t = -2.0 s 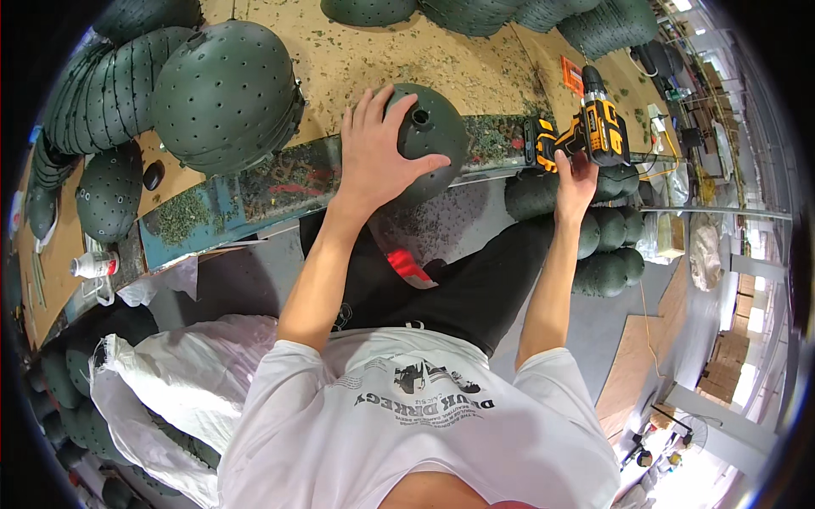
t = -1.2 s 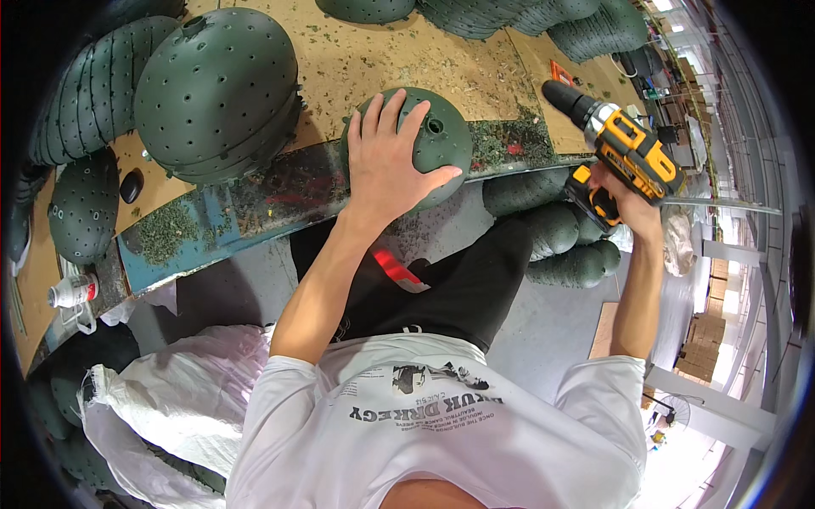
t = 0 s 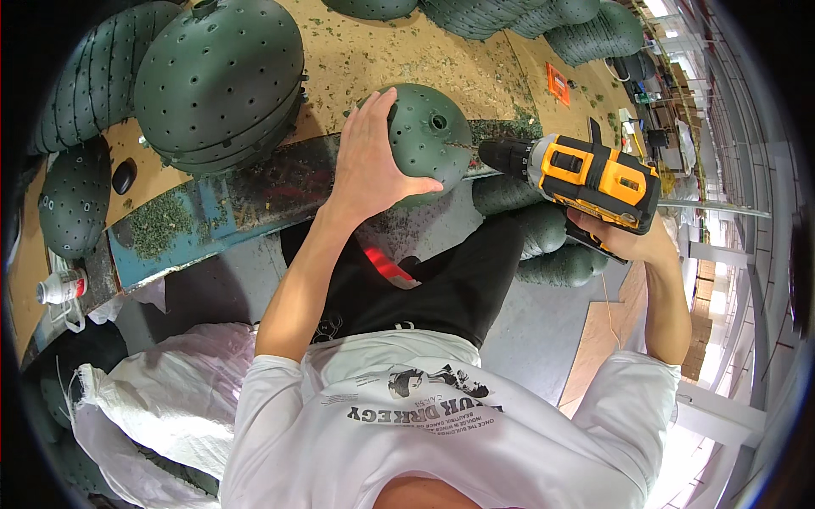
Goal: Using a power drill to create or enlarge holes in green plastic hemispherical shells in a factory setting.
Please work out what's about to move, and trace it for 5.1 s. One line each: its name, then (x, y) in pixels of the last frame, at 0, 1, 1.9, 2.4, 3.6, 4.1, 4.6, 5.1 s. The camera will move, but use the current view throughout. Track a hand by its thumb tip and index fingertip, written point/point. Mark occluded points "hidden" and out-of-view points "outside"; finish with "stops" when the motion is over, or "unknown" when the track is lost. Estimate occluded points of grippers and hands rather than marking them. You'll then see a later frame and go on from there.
yellow and black cordless drill: (585, 182) (585, 161) (530, 148) (598, 169) (572, 230) (572, 232) (535, 202) (594, 259)
left hand: (434, 182)/(396, 93) (433, 181)/(424, 106) (435, 176)/(426, 105) (434, 174)/(425, 103) (436, 179)/(431, 105) stops
right hand: (573, 217)/(569, 191) (586, 213)/(574, 182) (547, 190)/(536, 138) (603, 215)/(595, 183) (556, 258)/(554, 240) (566, 266)/(563, 229) (535, 241)/(545, 204) (570, 276)/(571, 247)

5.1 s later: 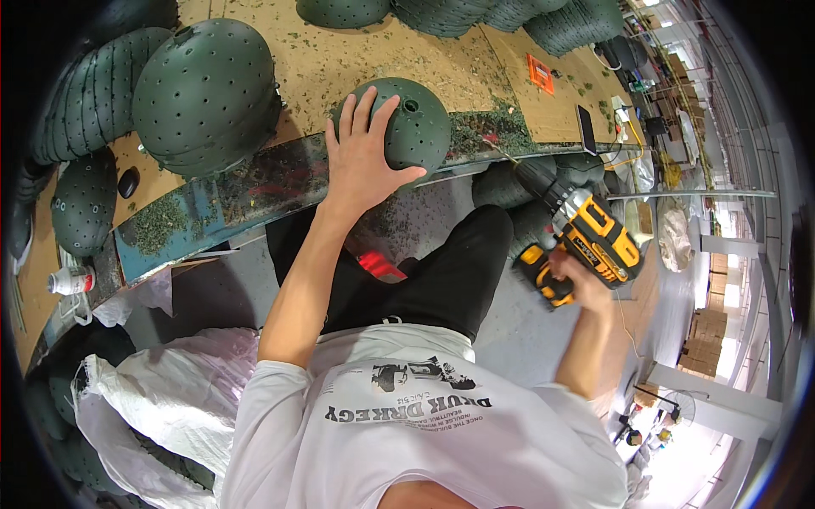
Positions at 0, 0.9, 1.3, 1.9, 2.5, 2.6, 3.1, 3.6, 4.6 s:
yellow and black cordless drill: (579, 238) (505, 257) (507, 257) (505, 254) (564, 143) (547, 130) (532, 115) (551, 121) (551, 121)
green perforated plastic dome shell: (391, 134) (396, 121) (385, 106) (380, 109) (383, 144) (394, 163) (371, 163) (391, 178) (377, 178)
left hand: (415, 168)/(398, 98) (387, 180)/(391, 169) (335, 124)/(351, 95) (337, 123)/(351, 96) (318, 181)/(344, 139) (327, 198)/(352, 154) (319, 213)/(340, 166) (324, 219)/(352, 175) (305, 232)/(327, 180)
right hand: (555, 257)/(555, 228) (498, 264)/(492, 247) (499, 265)/(493, 248) (497, 264)/(491, 247) (548, 136)/(550, 120) (531, 118)/(532, 118) (519, 128)/(522, 122) (441, 221)/(472, 149) (387, 236)/(432, 150)

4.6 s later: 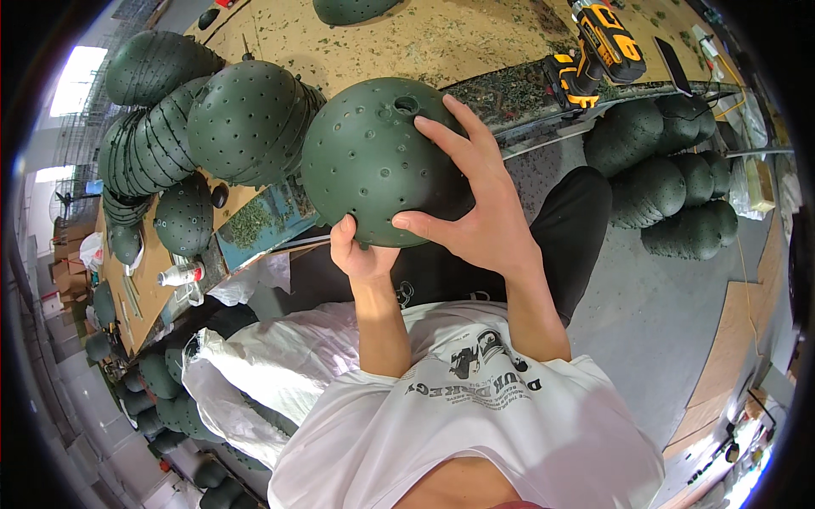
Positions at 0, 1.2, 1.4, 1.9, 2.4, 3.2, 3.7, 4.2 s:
green perforated plastic dome shell: (388, 163) (388, 149) (388, 150) (378, 154) (371, 157) (375, 164) (373, 161) (366, 181)
left hand: (337, 223)/(353, 173) (381, 219)/(389, 167) (377, 219)/(384, 167) (370, 222)/(378, 169) (360, 229)/(371, 174) (355, 246)/(364, 189) (362, 252)/(368, 190) (403, 272)/(387, 225)
right hand: (405, 219)/(423, 123) (445, 174)/(452, 156) (443, 176)/(451, 160) (438, 182)/(445, 162) (429, 192)/(435, 171) (437, 209)/(446, 196) (438, 202)/(460, 193) (463, 211)/(478, 213)

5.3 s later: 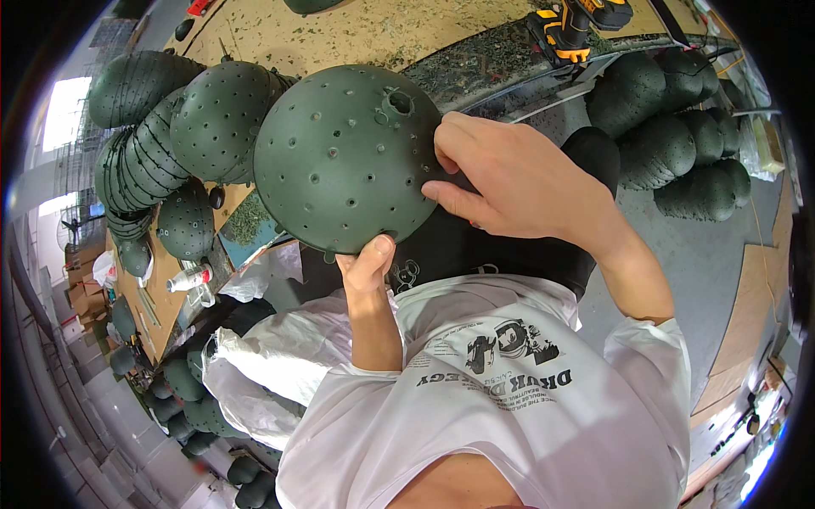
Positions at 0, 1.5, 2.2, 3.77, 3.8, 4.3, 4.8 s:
green perforated plastic dome shell: (350, 159) (321, 171) (327, 169) (327, 178) (327, 175) (329, 171) (332, 162)
left hand: (382, 249)/(359, 192) (426, 226)/(421, 209) (392, 228)/(385, 204) (398, 234)/(392, 217) (402, 232)/(395, 216) (383, 239)/(369, 211) (363, 236)/(334, 187)
right hand: (442, 184)/(465, 165) (446, 157)/(457, 155) (442, 172)/(456, 159) (433, 170)/(459, 173) (436, 169)/(461, 171) (479, 114)/(502, 122) (485, 142)/(489, 125)

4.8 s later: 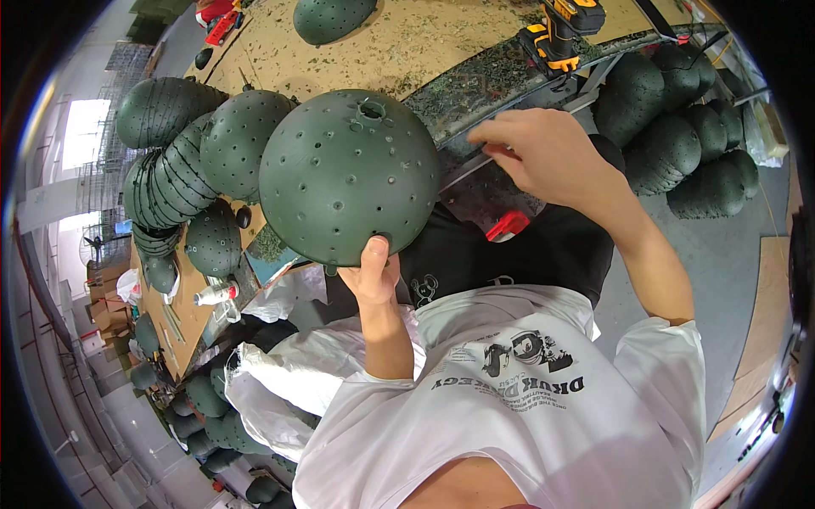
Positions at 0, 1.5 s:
left hand: (379, 243)/(352, 201) (410, 253)/(375, 205)
right hand: (485, 154)/(488, 139) (426, 182)/(432, 172)

